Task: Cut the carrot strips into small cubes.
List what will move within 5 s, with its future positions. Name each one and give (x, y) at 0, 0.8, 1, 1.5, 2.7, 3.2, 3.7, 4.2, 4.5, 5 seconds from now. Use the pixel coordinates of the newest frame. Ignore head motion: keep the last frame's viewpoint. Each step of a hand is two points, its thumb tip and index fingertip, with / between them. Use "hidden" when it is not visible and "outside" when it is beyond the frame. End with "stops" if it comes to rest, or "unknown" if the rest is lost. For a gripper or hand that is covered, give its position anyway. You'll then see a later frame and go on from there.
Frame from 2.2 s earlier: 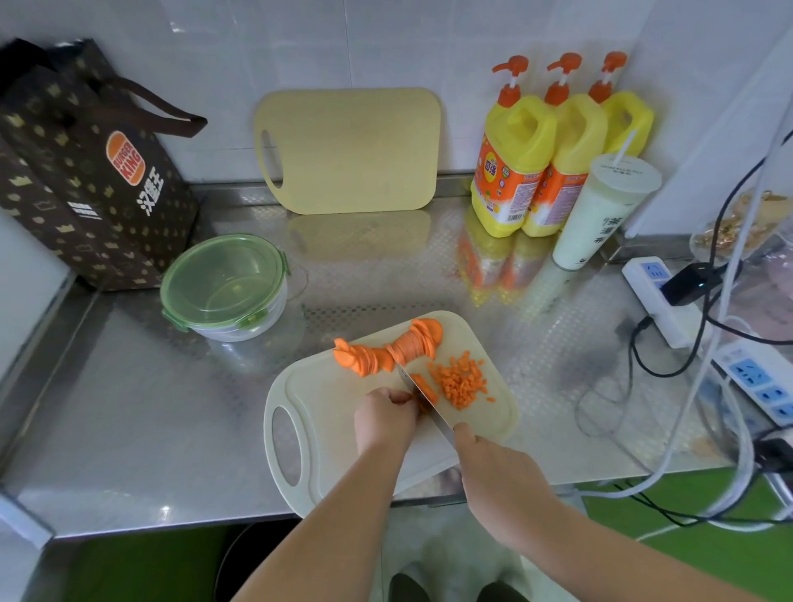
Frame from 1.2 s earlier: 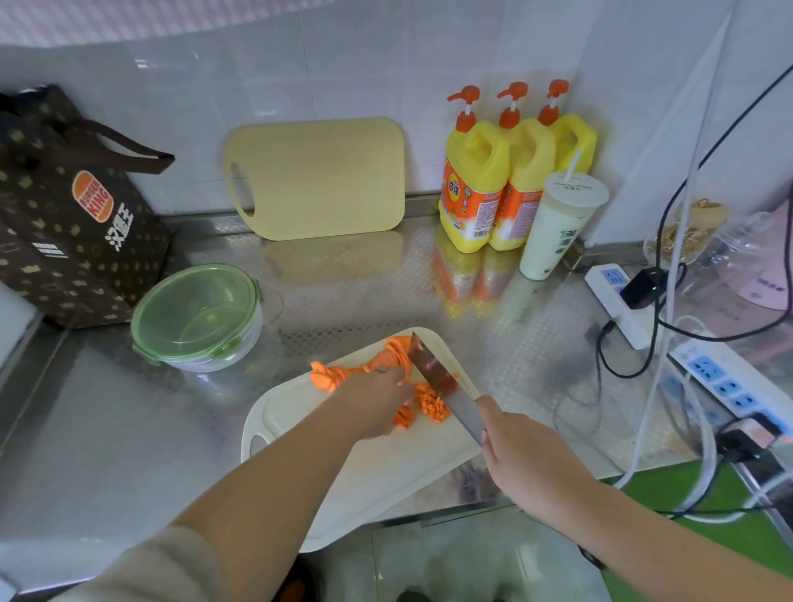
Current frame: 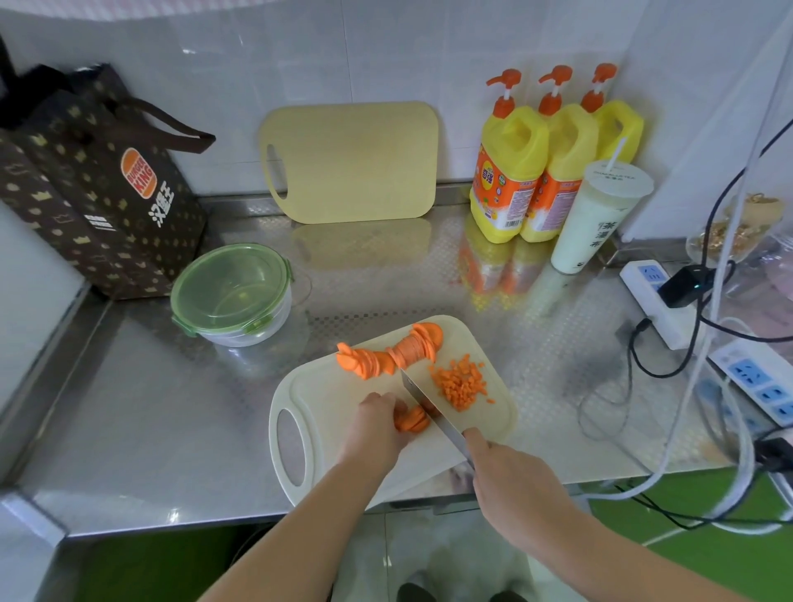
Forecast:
steel cleaver with black handle: (446, 426) (457, 412) (460, 411) (454, 412) (457, 415) (451, 419) (458, 413) (449, 420) stops
bunch of carrot strips: (413, 420) (427, 402) (426, 403) (430, 405) (426, 403) (429, 403) (425, 404) (426, 405) (428, 405) (419, 406)
left hand: (413, 424)/(402, 408) (427, 407)/(418, 395) (429, 403)/(418, 388) (432, 402)/(425, 392) (428, 400)/(420, 393) (428, 408)/(425, 414) (425, 406)/(423, 400) (422, 409)/(420, 413) (421, 411)/(416, 418) (413, 411)/(412, 406)
right hand: (469, 455)/(459, 433) (479, 447)/(467, 429) (482, 442)/(471, 425) (484, 445)/(472, 430) (485, 448)/(473, 431) (486, 455)/(469, 435) (485, 443)/(475, 431) (485, 461)/(470, 441) (484, 455)/(469, 440) (477, 450)/(467, 436)

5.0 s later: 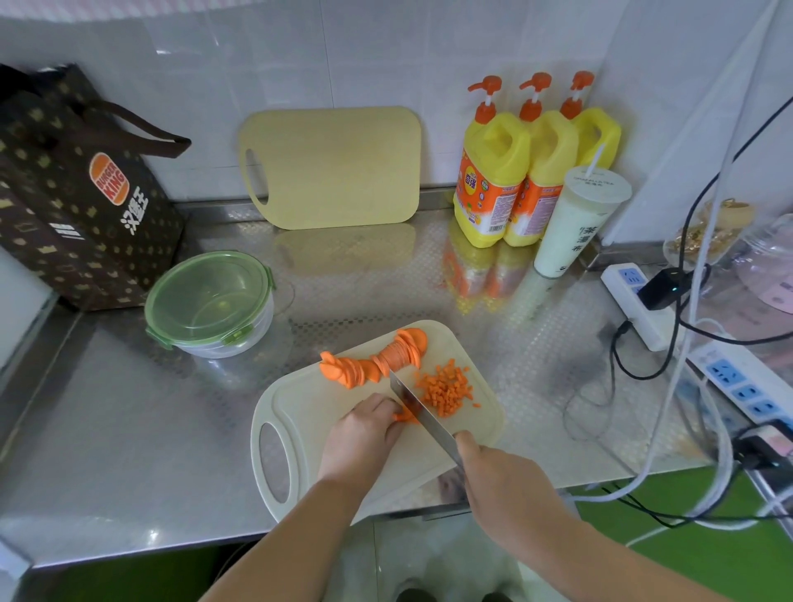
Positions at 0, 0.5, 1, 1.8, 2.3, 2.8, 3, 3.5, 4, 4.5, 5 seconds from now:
steel cleaver with black handle: (437, 431) (433, 431) (436, 428) (439, 432) (430, 434) (427, 436) (431, 434) (458, 416) (485, 415) (476, 417) (493, 417)
left hand: (400, 420)/(398, 415) (404, 417)/(402, 415) (399, 415)/(399, 409) (401, 412)/(400, 410) (389, 413)/(389, 408) (393, 419)/(393, 419) (392, 428)/(390, 426) (382, 402)/(389, 397) (414, 421)/(429, 381) (379, 409)/(408, 404) (407, 394)/(439, 380)
right hand: (465, 458)/(454, 444) (466, 464)/(451, 447) (469, 458)/(455, 442) (460, 453)/(456, 448) (467, 463)/(449, 446) (465, 466)/(446, 451) (460, 462)/(450, 452) (478, 438)/(476, 423) (508, 426)/(508, 433) (562, 474)/(512, 443) (582, 488)/(536, 439)

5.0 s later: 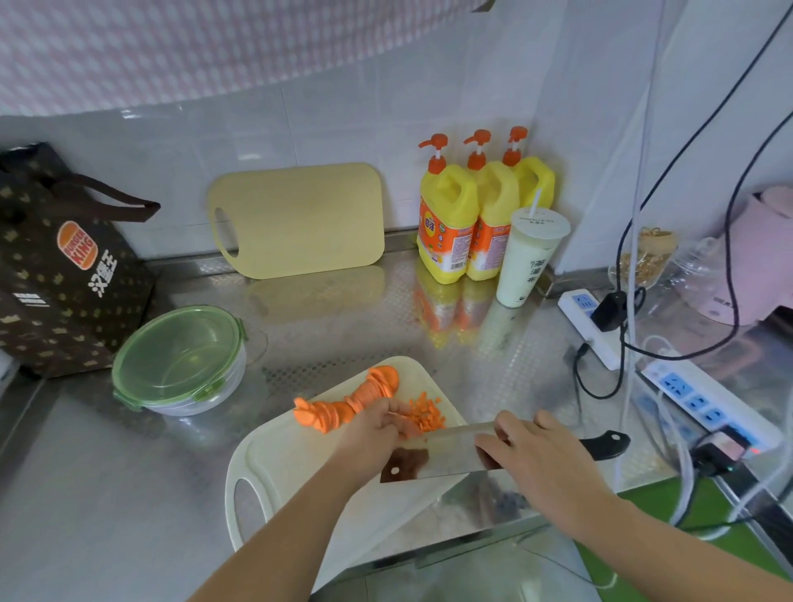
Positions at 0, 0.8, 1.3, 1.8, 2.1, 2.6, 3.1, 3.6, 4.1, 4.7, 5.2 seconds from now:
steel cleaver with black handle: (466, 449) (422, 396) (406, 387) (383, 403) (363, 427) (379, 426) (385, 424) (388, 423) (407, 422) (383, 431) (368, 490)
small stack of carrot slices: (306, 412) (305, 413) (298, 425) (313, 482) (315, 495) (322, 497) (320, 492) (324, 508) (315, 505) stops
half-round carrot slice: hidden hidden hidden (315, 446) (315, 446) (315, 446) (315, 446) (315, 446) (319, 445) (309, 495) hidden
left hand: (382, 434)/(411, 418) (295, 421)/(303, 385) (304, 428)/(306, 406) (304, 491)/(306, 479) (299, 483)/(305, 481) (315, 500)/(318, 491) (308, 489)/(323, 471) (315, 471)/(303, 456) (319, 436)/(314, 438) (306, 506)/(307, 490) (313, 506)/(305, 479)
right hand: (555, 512)/(508, 467) (454, 412)/(432, 400) (437, 401)/(417, 390) (415, 417)/(396, 409) (401, 443)/(382, 451) (419, 442)/(412, 451) (425, 442)/(422, 450) (429, 440)/(427, 449) (446, 443)/(433, 444) (423, 449)/(416, 459) (403, 505)/(402, 517)

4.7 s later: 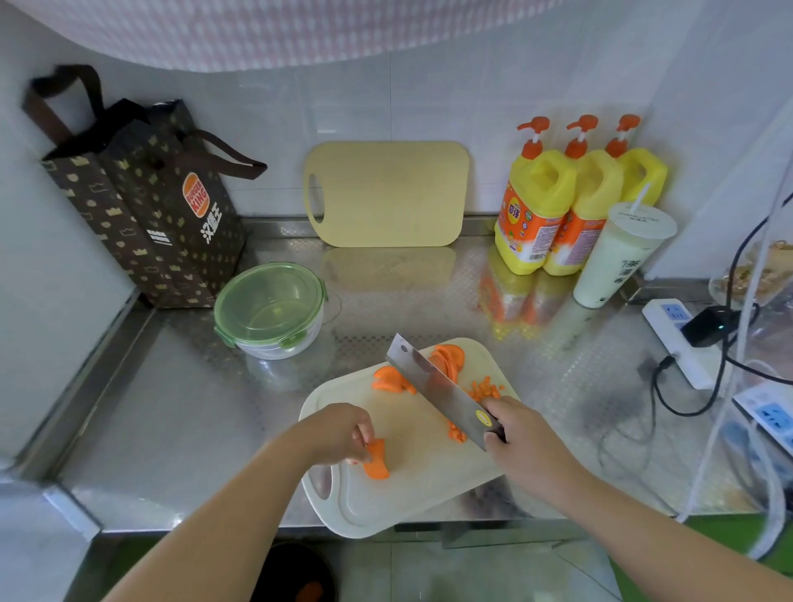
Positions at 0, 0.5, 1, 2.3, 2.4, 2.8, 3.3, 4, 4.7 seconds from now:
steel cleaver with black handle: (454, 403) (431, 455) (427, 456) (455, 451) (458, 449) (471, 435) (459, 447) (450, 440) (470, 439)
small stack of carrot slices: (375, 463) (376, 461) (397, 445) (430, 434) (433, 432) (439, 430) stops
left hand: (369, 459)/(372, 444) (374, 460)/(367, 436) (390, 442)/(392, 440) (427, 425)/(424, 438) (429, 425)/(428, 435) (433, 428)/(433, 425) stops
right hand: (490, 428)/(485, 435) (463, 476)/(463, 486) (450, 477)/(429, 456) (472, 481)/(455, 440) (476, 478)/(459, 440) (485, 459)/(471, 434) (479, 475)/(464, 440) (481, 490)/(462, 459) (492, 464)/(478, 449)

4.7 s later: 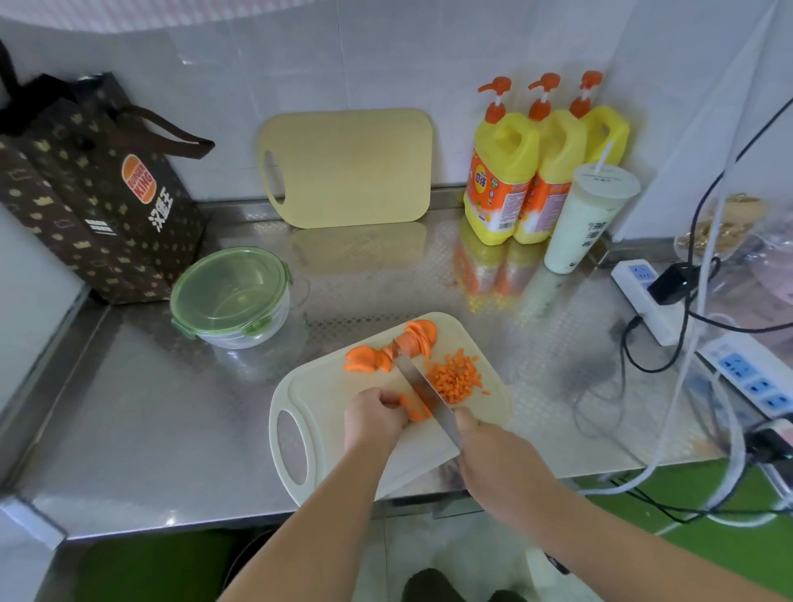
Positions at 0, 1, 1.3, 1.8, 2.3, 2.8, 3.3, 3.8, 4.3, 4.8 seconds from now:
steel cleaver with black handle: (441, 412) (427, 420) (434, 417) (424, 424) (423, 423) (436, 411) (467, 389) (471, 386) (460, 382) (440, 442)
small stack of carrot slices: (415, 407) (412, 409) (411, 407) (411, 406) (413, 407) (412, 406) (418, 409) (415, 412) (398, 419) (392, 428)
left hand: (405, 406)/(406, 403) (402, 408)/(400, 402) (402, 408)/(402, 401) (403, 406)/(399, 401) (399, 408)/(393, 401) (399, 409)/(398, 400) (398, 389)/(429, 373) (402, 389)/(423, 375) (390, 419)/(393, 401) (368, 398)/(374, 397)
right hand: (464, 434)/(449, 421) (460, 463)/(439, 438) (459, 441)/(447, 437) (454, 455)/(438, 436) (450, 465)/(436, 443) (462, 444)/(450, 422) (489, 411)/(476, 377) (493, 408)/(482, 378) (482, 397)/(471, 377) (520, 460)/(463, 435)

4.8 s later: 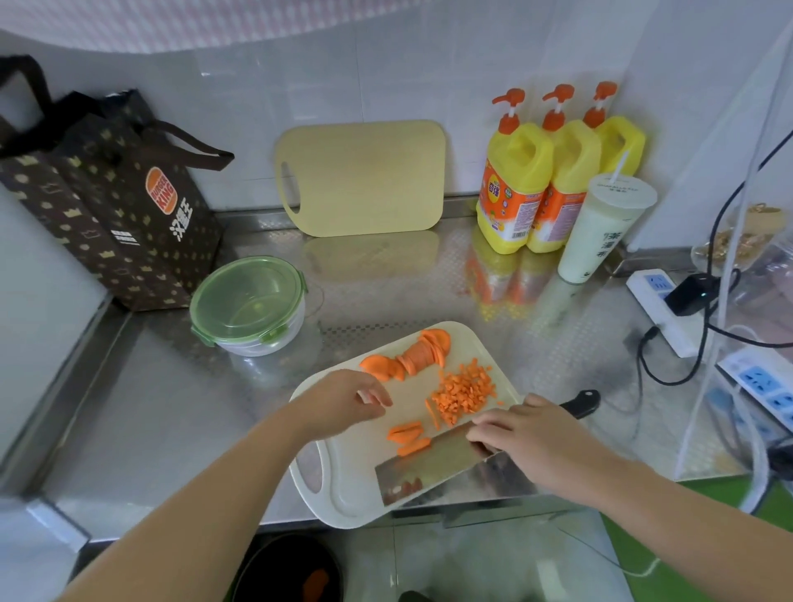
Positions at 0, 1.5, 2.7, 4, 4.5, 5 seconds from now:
steel cleaver with black handle: (456, 453) (499, 374) (458, 438) stops
small stack of carrot slices: (409, 438) (402, 435) (423, 427) (425, 423) stops
left hand: (385, 408)/(390, 406) (403, 404)/(402, 402) (426, 431)/(410, 402) (430, 426)/(417, 410) stops
right hand: (537, 473)/(479, 447) (533, 393)/(503, 375) (483, 463)/(468, 440) (482, 459)/(464, 431) stops

